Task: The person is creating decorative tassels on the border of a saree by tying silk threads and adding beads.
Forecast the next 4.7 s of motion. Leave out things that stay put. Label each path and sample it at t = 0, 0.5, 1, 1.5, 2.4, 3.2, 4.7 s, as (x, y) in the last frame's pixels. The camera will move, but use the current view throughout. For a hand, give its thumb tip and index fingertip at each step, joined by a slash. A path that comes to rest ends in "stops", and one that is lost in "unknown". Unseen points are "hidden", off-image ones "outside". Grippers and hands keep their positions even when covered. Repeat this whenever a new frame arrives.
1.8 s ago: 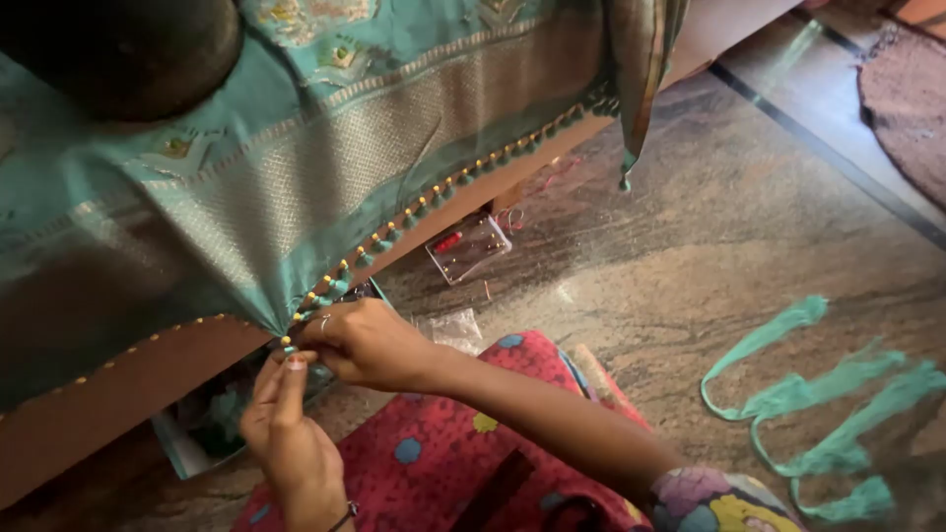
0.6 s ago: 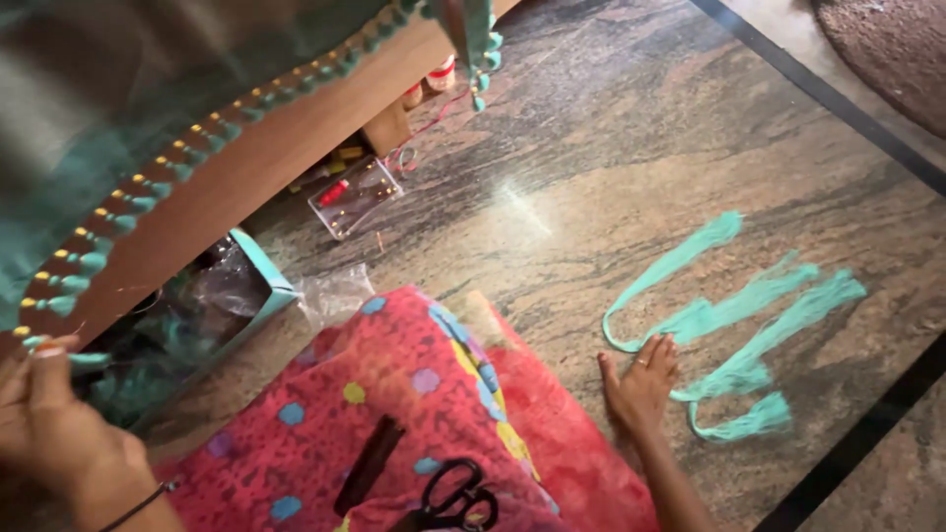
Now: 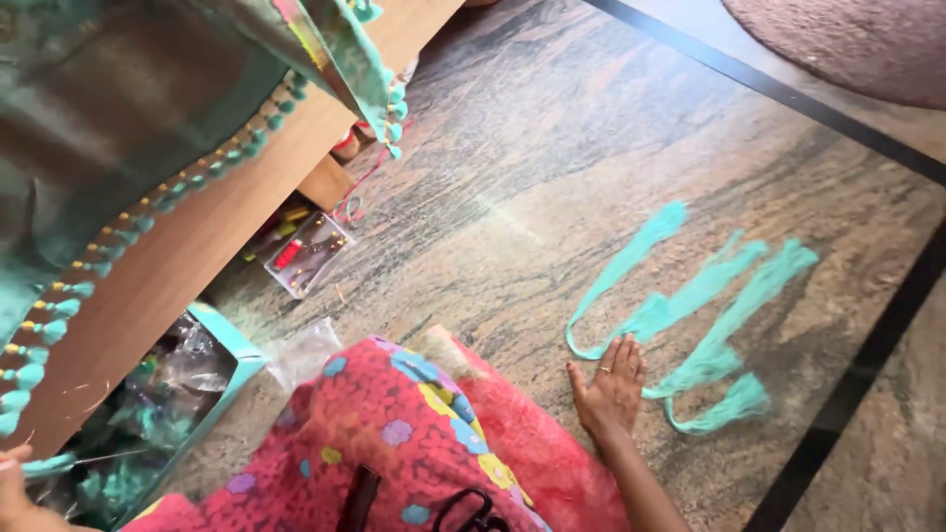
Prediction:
teal saree with beaded silver border: (118, 126) (28, 155) outside outside outside outside outside
left hand: (20, 463)/(36, 451) (35, 443)/(34, 431) (18, 444)/(38, 432) outside/(9, 445) outside/(10, 442) outside outside
right hand: (572, 364)/(623, 336) (582, 355)/(633, 327) (241, 305)/(234, 284) (85, 413)/(80, 406) outside (26, 440)/(3, 439) outside

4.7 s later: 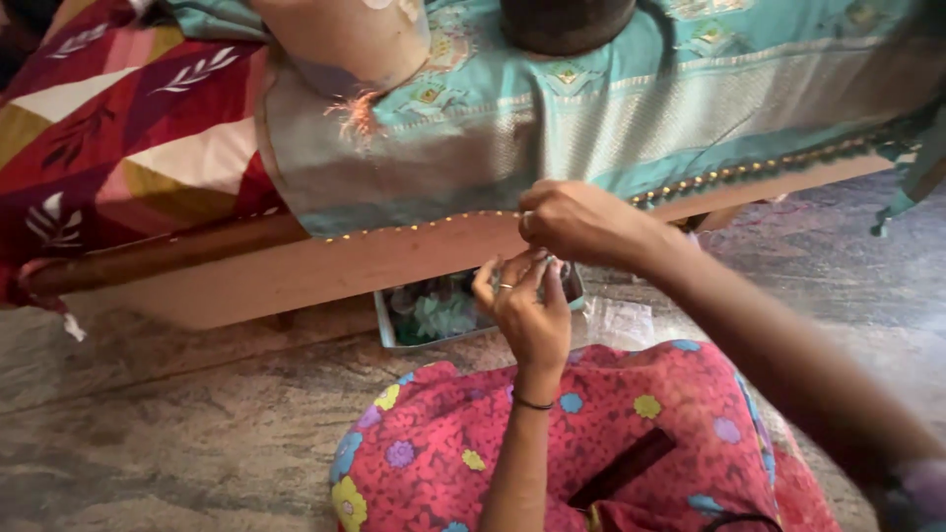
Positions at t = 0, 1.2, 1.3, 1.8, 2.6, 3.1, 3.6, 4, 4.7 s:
left hand: (556, 265)/(552, 254) (579, 263)/(569, 259) (574, 262)/(565, 253) (599, 265)/(591, 244) (572, 246)/(563, 241) (568, 247)/(570, 247) (579, 242)/(578, 247) (573, 240)/(572, 235) (571, 239)/(569, 239)
right hand: (535, 242)/(532, 238) (592, 242)/(588, 229) (591, 251)/(585, 243) (581, 243)/(574, 243) (586, 250)/(587, 238) (588, 250)/(589, 246) (590, 252)/(590, 254) (593, 238)/(597, 223) (591, 245)/(597, 232)

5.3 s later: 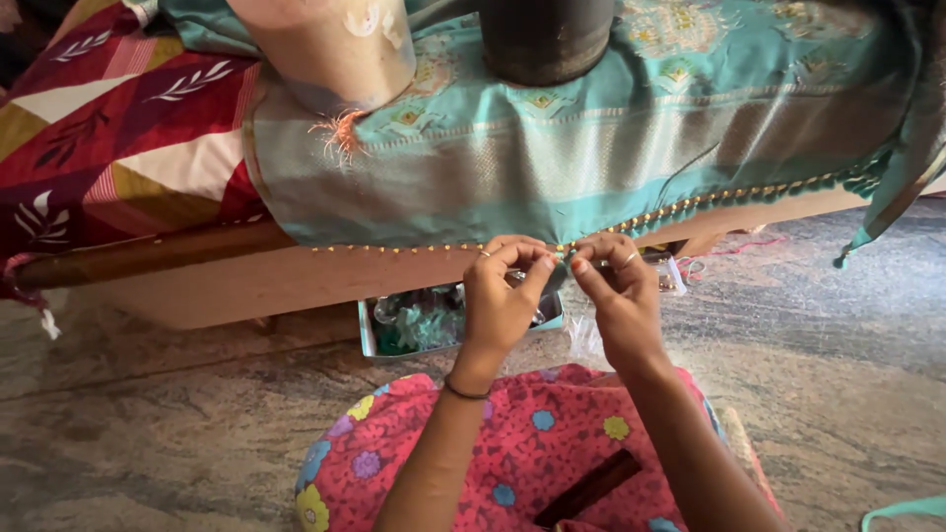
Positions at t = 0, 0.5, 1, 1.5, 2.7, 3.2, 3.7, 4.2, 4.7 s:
teal saree with beaded silver border: (573, 148) (570, 150) (577, 158) (577, 156) (567, 180) (568, 170) (568, 168) (587, 163) (596, 170)
black-handled scissors: hidden hidden hidden hidden (652, 441) (617, 393) (644, 403) (696, 377) (665, 333)
left hand: (549, 257)/(548, 258) (552, 264)/(549, 265) (544, 248)/(560, 281) (523, 245)/(543, 249) (512, 276)/(518, 278) (514, 280)/(517, 283) (528, 258)/(514, 246) (565, 265)/(576, 269) (547, 295)/(563, 303)
right hand: (573, 265)/(577, 264) (566, 276)/(567, 272) (595, 253)/(590, 250) (584, 258)/(584, 256) (664, 498)/(675, 491) (643, 433)/(650, 459) (669, 445)/(681, 460) (715, 437)/(741, 434) (689, 398)/(701, 327)

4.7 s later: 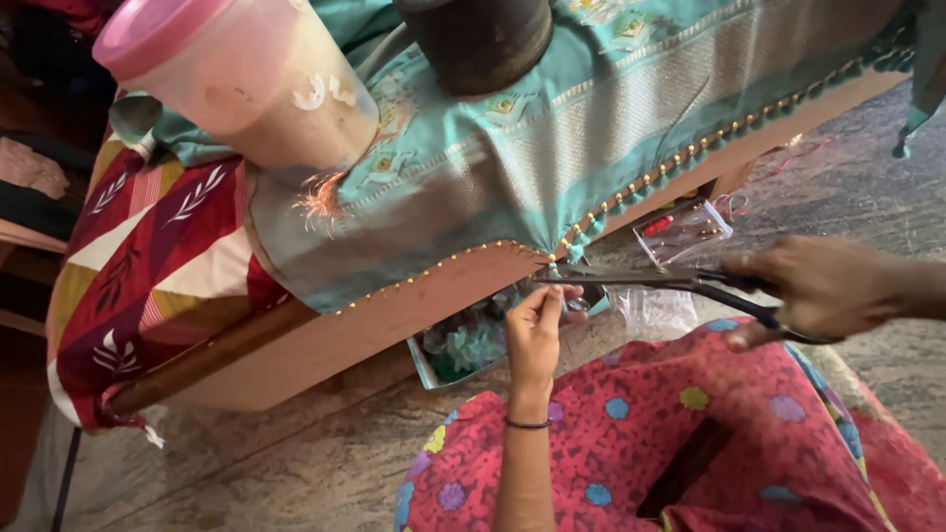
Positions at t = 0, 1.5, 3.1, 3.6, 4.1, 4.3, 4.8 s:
teal saree with beaded silver border: (547, 155) (565, 159) (565, 159) (541, 160) (536, 167) (533, 166) (523, 174)
short teal thread offcut: (563, 300) (520, 341) hidden hidden hidden hidden hidden
left hand: (555, 288)/(574, 289) (512, 328)/(524, 325) (507, 336)/(499, 343) (514, 258)/(505, 240) (530, 268)/(529, 258) (530, 271)/(526, 265) (520, 278)/(521, 273)
right hand: (733, 346)/(725, 264) outside unknown

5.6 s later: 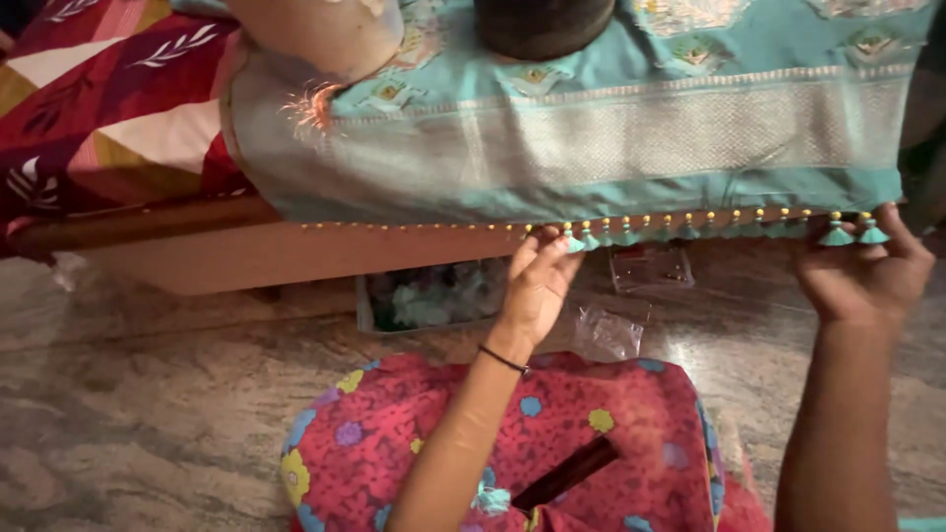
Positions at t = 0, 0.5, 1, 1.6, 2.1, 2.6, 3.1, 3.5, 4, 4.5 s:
teal saree with beaded silver border: (569, 133) (578, 128) (592, 140) (597, 145) (652, 127) (869, 139) (738, 285) stops
long teal silk thread bundle: outside outside outside outside outside outside outside (854, 523) (711, 475) (668, 471)
left hand: (559, 243)/(556, 233) (550, 243)/(565, 228) (558, 252)/(562, 245) (553, 236)/(565, 236) (563, 234)/(598, 226) (652, 259)/(651, 250) (556, 321)/(558, 314) (493, 339)/(498, 334) outside/(826, 531) (728, 482)/(720, 501)
right hand: (892, 211)/(880, 204) (853, 212)/(835, 210) (619, 238)/(601, 228) (595, 276)/(595, 271) (869, 204)/(826, 191) outside (855, 491)/(858, 487) outside (800, 531)/(793, 512) (741, 500)/(715, 468)

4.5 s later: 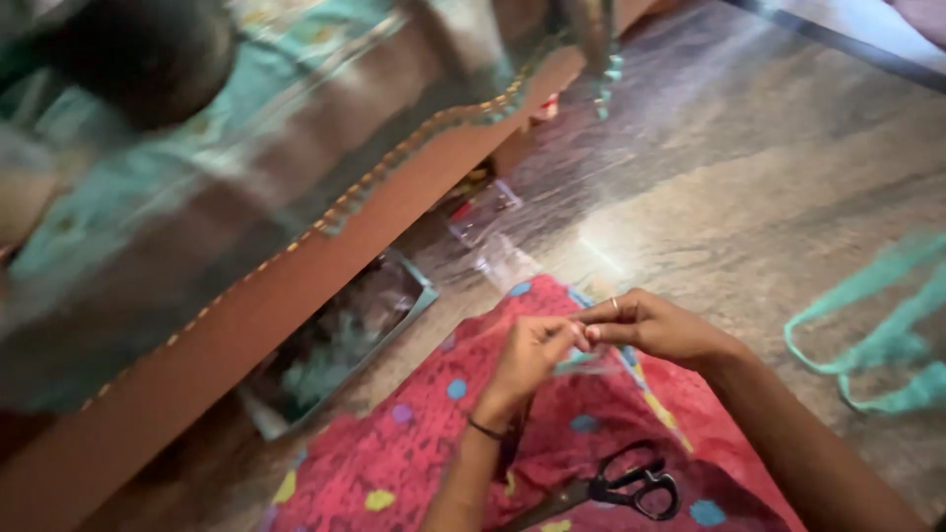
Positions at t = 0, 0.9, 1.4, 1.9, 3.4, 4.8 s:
long teal silk thread bundle: (579, 355) (346, 505) (471, 387) (355, 369) (376, 407) (360, 377)
left hand: (576, 330)/(585, 347) (284, 516)/(231, 516) (487, 406)/(540, 420) (379, 341)/(389, 284) (345, 324)/(381, 286) (328, 316)/(363, 283)
right hand: (591, 335)/(568, 328) (431, 440)/(437, 431) (483, 357)/(475, 354) (414, 392)/(404, 372) (390, 367)/(392, 360) (393, 374)/(399, 359)

